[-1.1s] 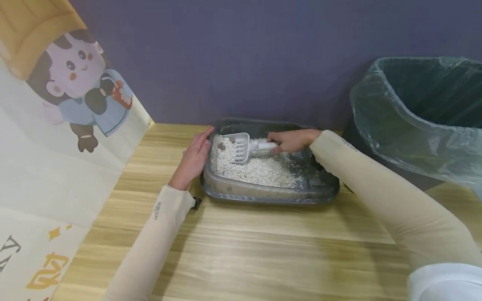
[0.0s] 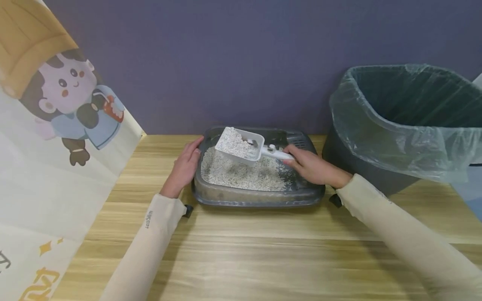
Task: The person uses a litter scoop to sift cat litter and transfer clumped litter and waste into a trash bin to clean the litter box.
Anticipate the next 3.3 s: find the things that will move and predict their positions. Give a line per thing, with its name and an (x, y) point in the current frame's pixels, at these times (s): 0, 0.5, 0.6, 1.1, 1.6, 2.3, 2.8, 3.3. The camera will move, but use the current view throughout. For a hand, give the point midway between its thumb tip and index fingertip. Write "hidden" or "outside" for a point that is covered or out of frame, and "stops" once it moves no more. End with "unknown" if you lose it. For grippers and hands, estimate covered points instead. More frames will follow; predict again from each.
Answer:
white slotted litter scoop: (252, 148) (256, 140) (255, 142) (258, 147) (256, 165) (261, 156) (266, 145) (268, 135)
scoopful of cat litter with clumps: (239, 145) (246, 138) (246, 139) (249, 147) (252, 160) (255, 150) (262, 139) (268, 132)
right hand: (285, 160) (288, 157) (289, 157) (293, 160) (294, 170) (299, 162) (303, 155) (307, 148)

